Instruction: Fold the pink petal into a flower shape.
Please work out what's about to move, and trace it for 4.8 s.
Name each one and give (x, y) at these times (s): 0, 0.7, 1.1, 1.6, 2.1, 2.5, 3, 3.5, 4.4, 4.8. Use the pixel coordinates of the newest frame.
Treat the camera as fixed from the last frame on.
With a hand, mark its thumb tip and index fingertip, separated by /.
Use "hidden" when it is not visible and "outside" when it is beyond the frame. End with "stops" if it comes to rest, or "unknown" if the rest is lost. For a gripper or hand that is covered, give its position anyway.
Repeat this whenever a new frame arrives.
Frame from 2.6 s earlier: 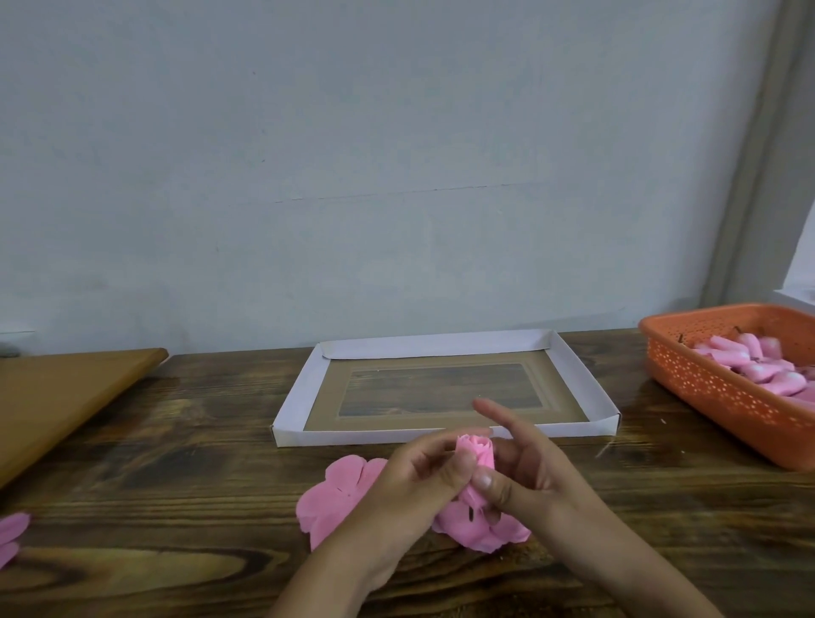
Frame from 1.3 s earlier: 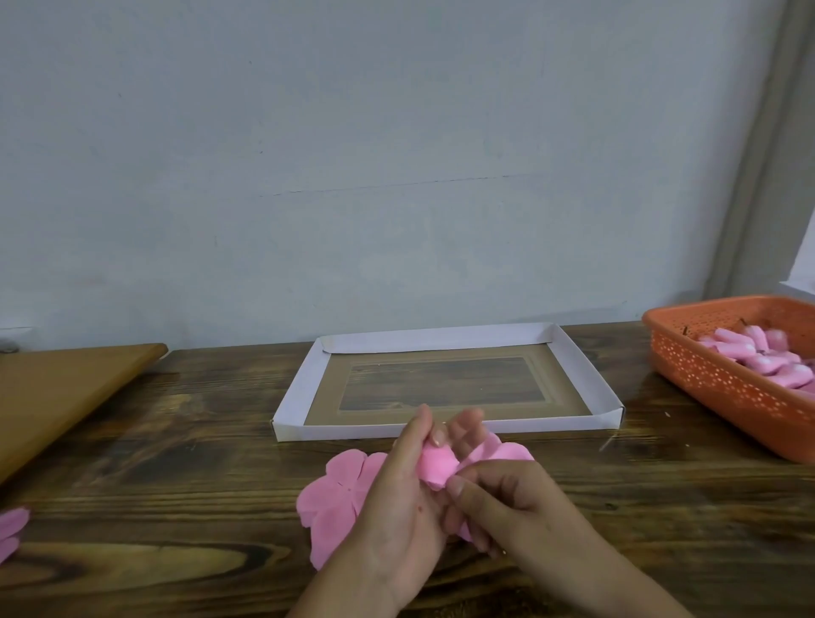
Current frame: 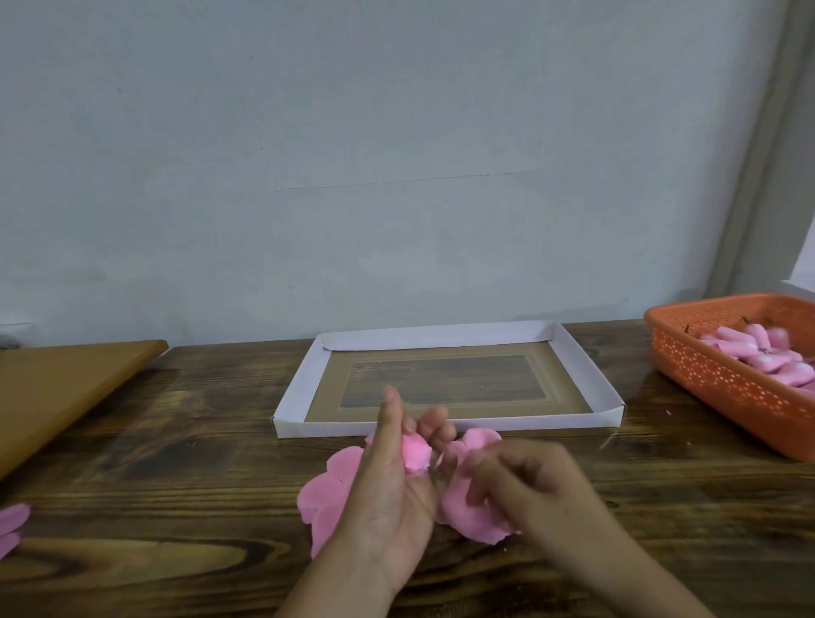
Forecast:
pink rosebud with short stem: (413, 454) (398, 444) (400, 445) (406, 443) (430, 453) stops
pink five-lobed petal sheet: (478, 483) (478, 483) (483, 475) (488, 470) (458, 492) (463, 490) (467, 489) (469, 487) (470, 474) (457, 477)
left hand: (394, 385)/(417, 429) (383, 390)/(410, 405) (386, 390)/(414, 405) (384, 389)/(416, 406) (413, 392)/(461, 431) (404, 395)/(455, 428) (410, 398)/(457, 434) (417, 395)/(460, 444) (411, 400)/(458, 440) (412, 399)/(461, 446)
right hand: (472, 455)/(466, 502) (499, 457)/(507, 435) (514, 457)/(510, 447) (517, 445)/(523, 454) (475, 473)/(452, 469) (469, 480)/(443, 453) (477, 483)/(443, 452) (475, 476)/(446, 442) (497, 504)/(433, 457) (444, 479)/(436, 453)

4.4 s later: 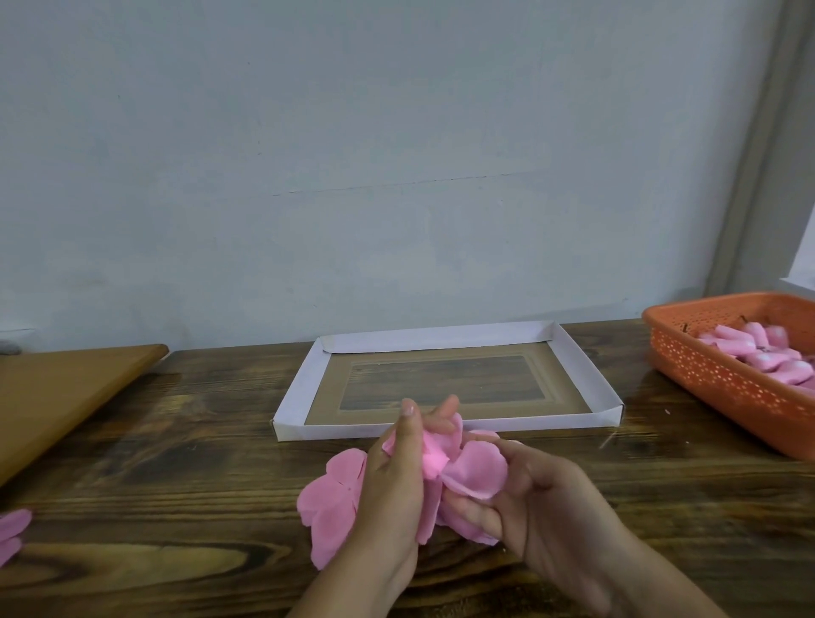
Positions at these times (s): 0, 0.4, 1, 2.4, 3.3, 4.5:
pink rosebud with short stem: (432, 456) (432, 456) (435, 455) (450, 459) (456, 451) (466, 438)
pink five-lobed petal sheet: (458, 474) (452, 476) (450, 479) (460, 490) (479, 483) (476, 460)
left hand: (409, 402)/(456, 441) (410, 401)/(458, 447) (424, 399)/(468, 422) (443, 416)/(475, 400) (490, 457)/(489, 400) (462, 437)/(466, 408)
right hand: (495, 504)/(431, 458) (442, 480)/(434, 454) (450, 476)/(438, 460) (461, 463)/(438, 447) (469, 458)/(451, 451) (475, 457)/(483, 421)

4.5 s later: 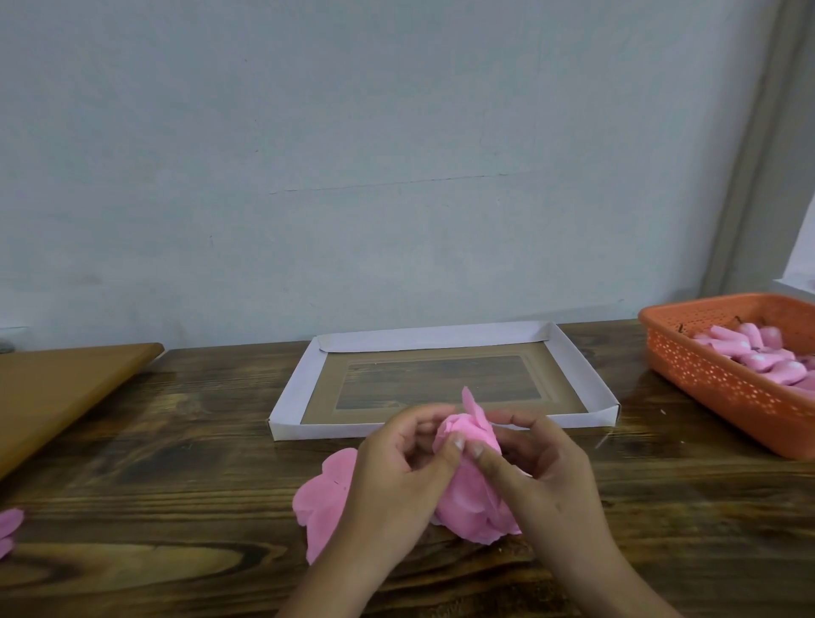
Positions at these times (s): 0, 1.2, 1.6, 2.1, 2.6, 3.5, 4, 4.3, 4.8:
pink rosebud with short stem: (462, 437) (463, 431) (465, 428) (476, 439) (478, 443) (485, 451) (466, 439) stops
pink five-lobed petal sheet: (472, 460) (472, 450) (481, 452) (494, 464) (498, 464) (498, 472) (480, 457) stops
left hand: (459, 436)/(463, 408) (440, 437)/(464, 426) (443, 433)/(459, 413) (452, 441)/(465, 430) (463, 438)/(466, 429) (464, 450)/(477, 437) (439, 438)/(459, 418) (442, 445)/(468, 436) (460, 445)/(460, 389)
right hand: (471, 456)/(479, 421) (464, 464)/(467, 435) (500, 428)/(487, 404) (497, 423)/(463, 427) (514, 420)/(504, 396) (494, 423)/(491, 442) (459, 460)/(457, 415) (453, 470)/(454, 427) (466, 470)/(467, 422)

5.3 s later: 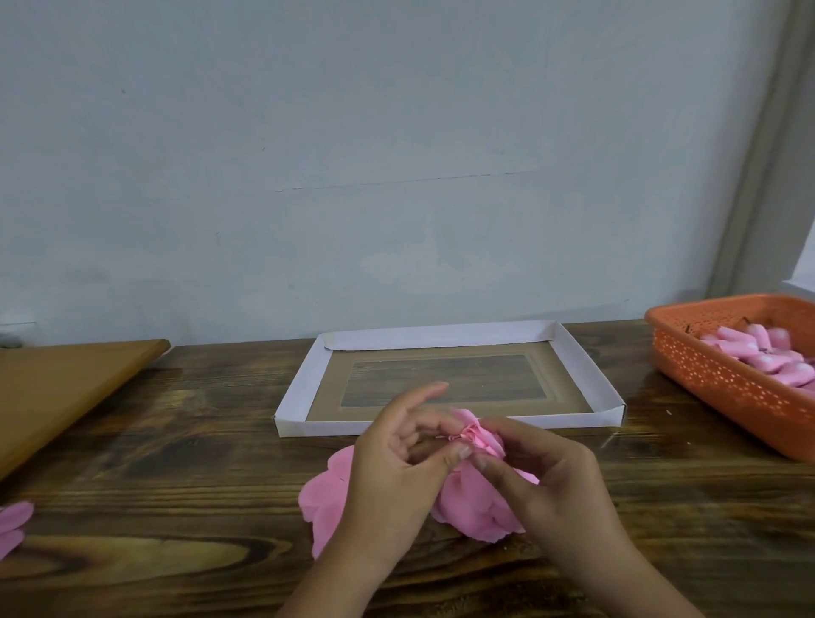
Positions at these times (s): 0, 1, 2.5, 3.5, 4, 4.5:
pink rosebud with short stem: (476, 437) (494, 417) (486, 425) (481, 432) (475, 438) (476, 437)
pink five-lobed petal sheet: (483, 455) (473, 442) (466, 452) (463, 458) (458, 464) (458, 463)
left hand: (467, 448)/(450, 383) (446, 427)/(457, 433) (461, 432)/(460, 402) (432, 414)/(439, 409) (444, 410)/(441, 411) (442, 408)/(445, 411)
right hand: (479, 463)/(468, 424) (488, 431)/(473, 399) (481, 438)/(459, 414) (480, 450)/(460, 424) (470, 447)/(454, 424) (471, 455)/(452, 430)

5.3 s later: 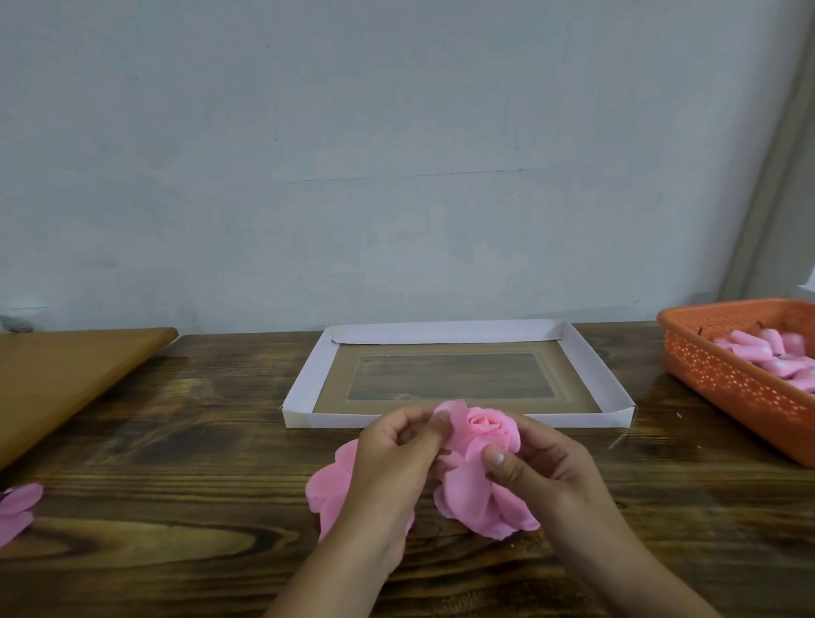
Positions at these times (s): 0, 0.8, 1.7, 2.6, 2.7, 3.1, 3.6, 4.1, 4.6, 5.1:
pink rosebud with short stem: (489, 432) (489, 427) (486, 429) (501, 419) (502, 419) (505, 422) (533, 401) (511, 415) (513, 415) (498, 427)
pink five-lobed petal sheet: (470, 457) (471, 455) (471, 456) (491, 450) (492, 450) (493, 453) (515, 446) (493, 438) (494, 443) (483, 449)
left hand: (448, 409)/(453, 412) (469, 409)/(472, 412) (464, 419)/(468, 401) (479, 442)/(473, 387) (480, 433)/(475, 391) (484, 432)/(482, 418) (499, 473)/(507, 465) (468, 425)/(479, 437) (478, 434)/(473, 429) (472, 434)/(455, 421)
right hand: (483, 443)/(465, 421) (484, 444)/(469, 419) (485, 444)/(459, 429) (498, 426)/(474, 422) (500, 428)/(476, 420) (496, 431)/(468, 425) (532, 414)/(501, 409) (508, 421)/(481, 415) (509, 425)/(481, 415) (497, 436)/(472, 419)

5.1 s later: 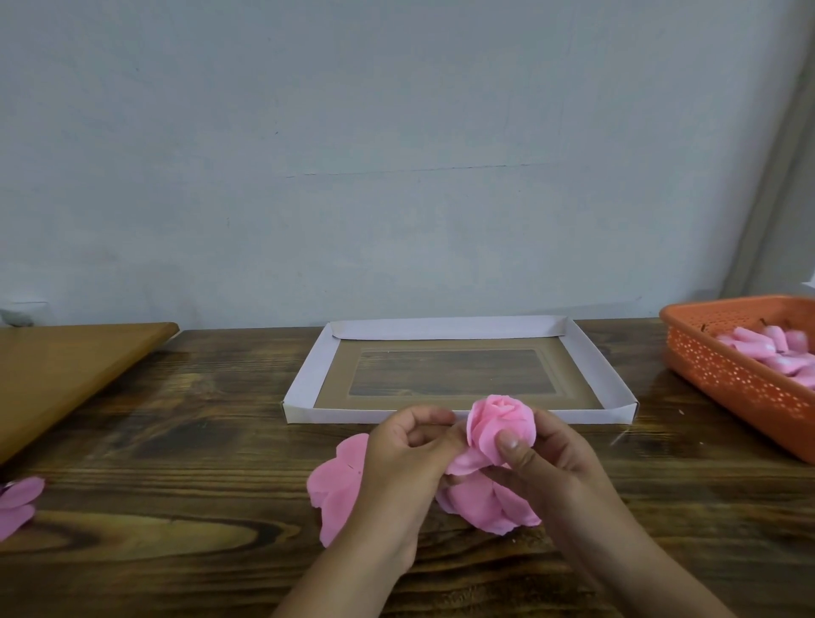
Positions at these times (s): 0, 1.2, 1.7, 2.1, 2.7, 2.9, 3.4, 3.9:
pink rosebud with short stem: (500, 422) (515, 407) (508, 411) (504, 414) (503, 415) (502, 417) (512, 412) (511, 413)
pink five-lobed petal sheet: (485, 445) (506, 425) (497, 427) (494, 429) (499, 429) (499, 431) (513, 424) (514, 424)
left hand: (474, 429)/(457, 417) (497, 438)/(482, 393) (477, 420)/(480, 407) (467, 409)/(473, 404) (479, 417)/(478, 403) (478, 423)/(468, 414) (496, 430)/(498, 416) (490, 430)/(503, 423)
right hand: (499, 431)/(475, 414) (512, 412)/(486, 400) (507, 416)/(479, 399) (503, 418)/(475, 398) (498, 422)/(468, 408) (493, 423)/(465, 415) (497, 430)/(476, 418) (499, 435)/(480, 417)

